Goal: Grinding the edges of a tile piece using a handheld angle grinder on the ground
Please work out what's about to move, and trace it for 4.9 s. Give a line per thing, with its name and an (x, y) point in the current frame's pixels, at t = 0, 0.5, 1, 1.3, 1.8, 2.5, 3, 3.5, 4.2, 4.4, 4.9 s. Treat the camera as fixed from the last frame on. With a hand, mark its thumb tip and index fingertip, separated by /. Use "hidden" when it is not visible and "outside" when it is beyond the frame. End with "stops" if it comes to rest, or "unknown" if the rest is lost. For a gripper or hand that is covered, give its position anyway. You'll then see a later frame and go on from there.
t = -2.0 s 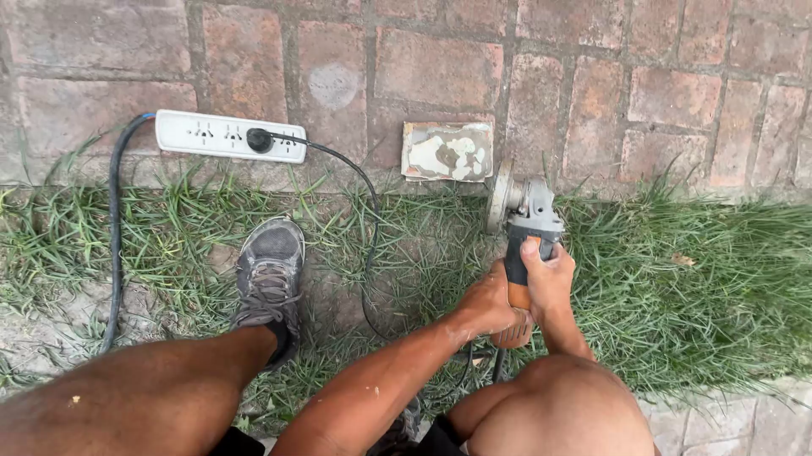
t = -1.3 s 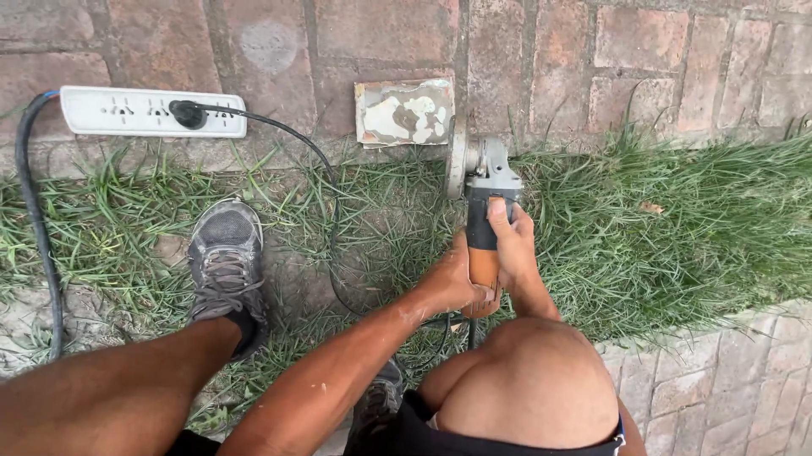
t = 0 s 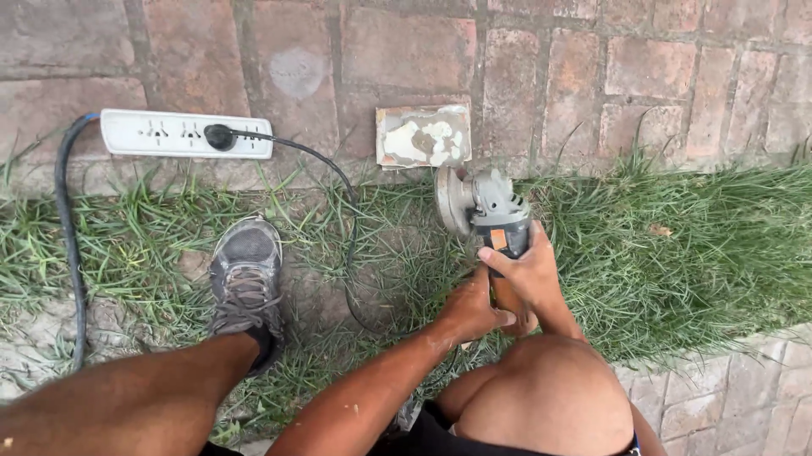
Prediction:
grey and orange angle grinder: (500, 231) (514, 213) (508, 201) (510, 195) (506, 168) (497, 167) (503, 148) (503, 143) (504, 139) (501, 128) (502, 153)
left hand: (512, 320)/(489, 275) (389, 182)/(399, 174) (386, 141)/(407, 113) (385, 143)/(406, 114) (388, 139)/(406, 117) (389, 138)/(406, 118) (384, 140)/(410, 111) (384, 154)/(414, 116) (383, 149)/(412, 115) (388, 139)/(414, 117) (379, 143)/(414, 116)
right hand: (481, 252)/(510, 233) (496, 244)/(532, 214) (496, 234)/(534, 194) (500, 234)/(538, 188) (498, 206)/(536, 162) (493, 210)/(525, 168) (497, 186)/(540, 144) (503, 183)/(534, 121) (501, 176)/(530, 122) (496, 167)/(530, 116) (500, 191)/(525, 131)

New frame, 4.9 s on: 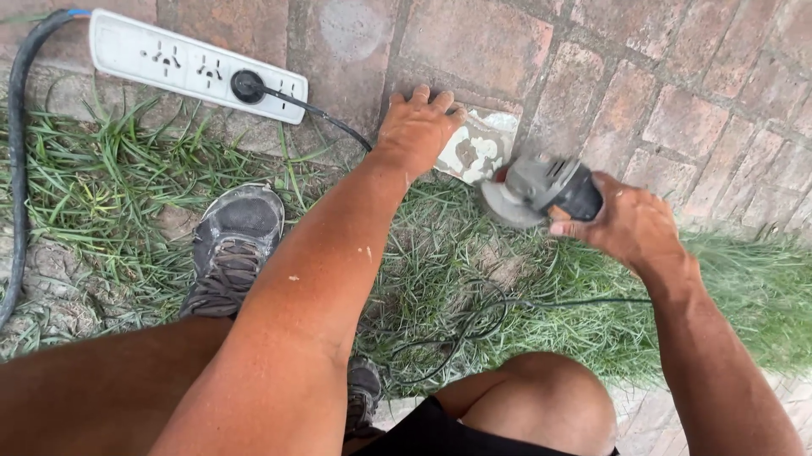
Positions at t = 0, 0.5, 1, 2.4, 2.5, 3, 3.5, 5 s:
grey and orange angle grinder: (558, 190) (537, 196) (561, 234) (623, 291) (624, 289) (557, 248) (540, 251) (542, 215)
tile piece with white patches: (469, 143) (469, 141) (462, 132) (488, 113) (468, 121) (427, 130) (443, 148) (460, 135)
left hand: (420, 137)/(464, 116) (413, 134)/(463, 109) (413, 161)/(445, 97) (489, 127)/(469, 86) (467, 140)/(453, 96) (421, 147)/(406, 122) (420, 154)/(420, 136) (416, 170)/(442, 106)
right hand: (552, 234)/(583, 171) (531, 240)/(563, 182) (540, 272)/(595, 247) (591, 331)/(657, 301) (592, 329)/(655, 303) (535, 289)/(593, 255) (523, 289)/(570, 253) (523, 250)/(565, 223)

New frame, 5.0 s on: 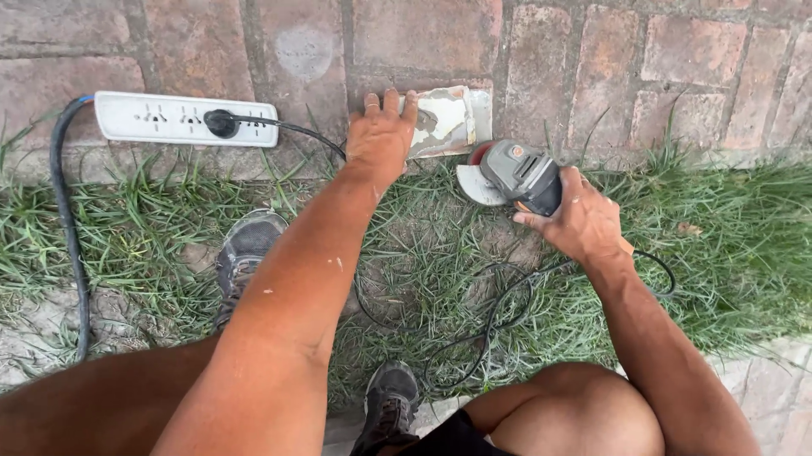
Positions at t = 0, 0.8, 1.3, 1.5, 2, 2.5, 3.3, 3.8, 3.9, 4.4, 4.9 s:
grey and orange angle grinder: (529, 180) (519, 171) (508, 168) (507, 167) (514, 163) (508, 155) (524, 162) (520, 155) (519, 151) (514, 142) (512, 135)
left hand: (398, 166)/(407, 100) (394, 165)/(409, 101) (395, 138)/(410, 103) stops
right hand: (516, 220)/(558, 183) (505, 210)/(550, 173) (497, 211)/(536, 167) (493, 207)/(535, 165) (501, 204)/(541, 163) (493, 196)/(534, 158) (515, 202)/(553, 161) (512, 196)/(550, 156) (511, 193)/(550, 152) (502, 186)/(542, 144) (501, 184)/(541, 143)

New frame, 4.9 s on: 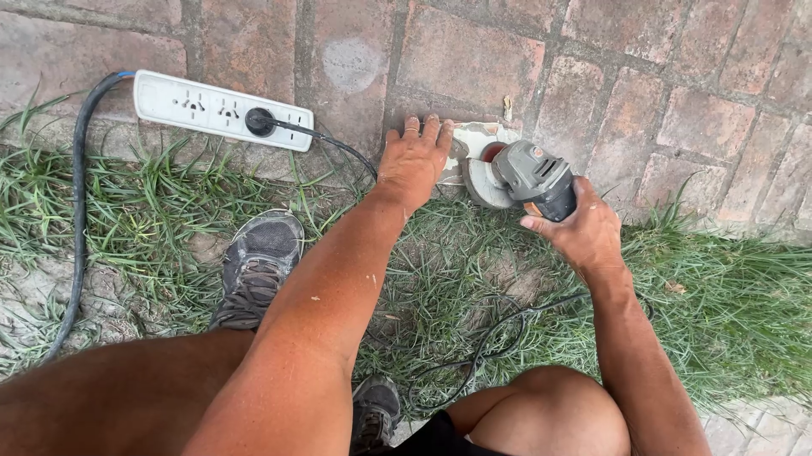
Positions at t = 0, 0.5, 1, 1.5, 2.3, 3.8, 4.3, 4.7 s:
grey and orange angle grinder: (539, 180) (536, 170) (569, 172) (558, 220) (533, 221) (584, 207) (677, 250) (699, 252)
left hand: (423, 166)/(447, 130) (426, 160)/(447, 131) (427, 163)/(447, 135) (412, 168)/(448, 138) (402, 160)/(454, 134) (394, 180)/(450, 122) (448, 113)/(445, 117) (439, 80)/(437, 83)
right hand: (522, 224)/(564, 191) (517, 214)/(562, 181) (546, 217)/(592, 189) (548, 256)/(587, 220) (524, 260)/(566, 211) (560, 245)/(619, 216) (638, 295)/(710, 272) (651, 299)/(742, 279)

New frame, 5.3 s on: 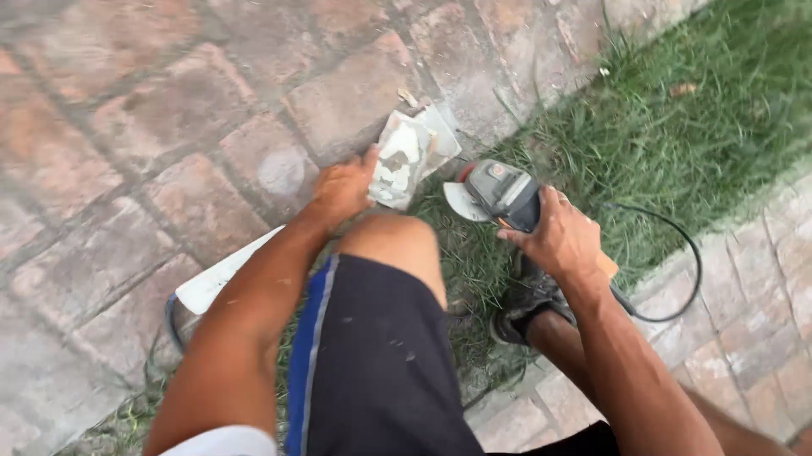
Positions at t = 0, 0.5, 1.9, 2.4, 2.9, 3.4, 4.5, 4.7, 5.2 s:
grey and orange angle grinder: (510, 198) (488, 184) (460, 167) (457, 167) (464, 174) (464, 162) (475, 121) (477, 134) (459, 124)
left hand: (373, 204)/(374, 147) (382, 193)/(384, 142) stops
right hand: (506, 239)/(543, 198) (495, 222)/(518, 172) (463, 205)/(488, 160) (461, 209)/(487, 157) (471, 214)/(493, 159) (465, 202)/(490, 158) (476, 165)/(506, 118) (478, 175)/(507, 125) (461, 163)/(487, 116)

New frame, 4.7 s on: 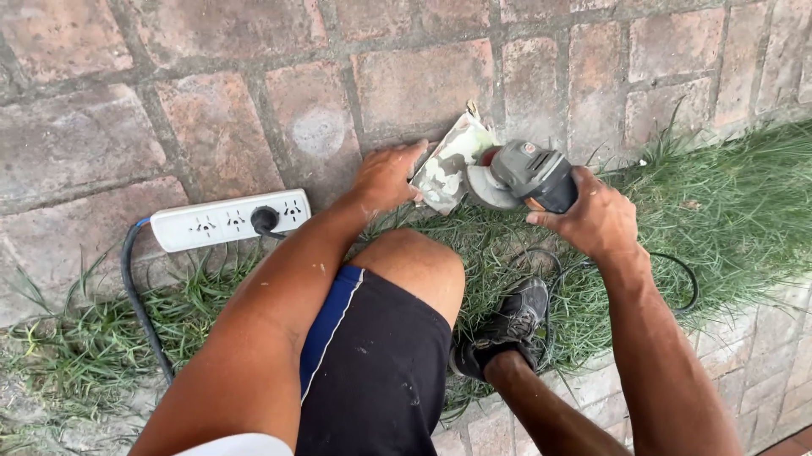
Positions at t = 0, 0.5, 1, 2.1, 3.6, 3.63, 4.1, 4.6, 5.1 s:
grey and orange angle grinder: (538, 177) (526, 160) (520, 150) (510, 164) (611, 179) (606, 175) (563, 163) (545, 161) (546, 157)
tile piece with white patches: (452, 162) (449, 162) (445, 166) (444, 164) (469, 179) (469, 179) (464, 168) (457, 160) (459, 158)
left hand: (419, 198)/(428, 142) (419, 195)/(431, 159) (420, 197)/(430, 162) (418, 196)/(430, 161) (410, 73)/(366, 75) (408, 86)/(376, 90) (451, 218)/(424, 181) (434, 193)/(421, 157) (433, 190)/(424, 158)
right hand: (526, 218)/(567, 180) (515, 200)/(553, 163) (512, 194)/(550, 154) (508, 208)/(538, 165) (612, 221)/(647, 170) (609, 217)/(642, 165) (584, 200)/(599, 152) (561, 202)/(578, 149) (558, 195)/(575, 139)

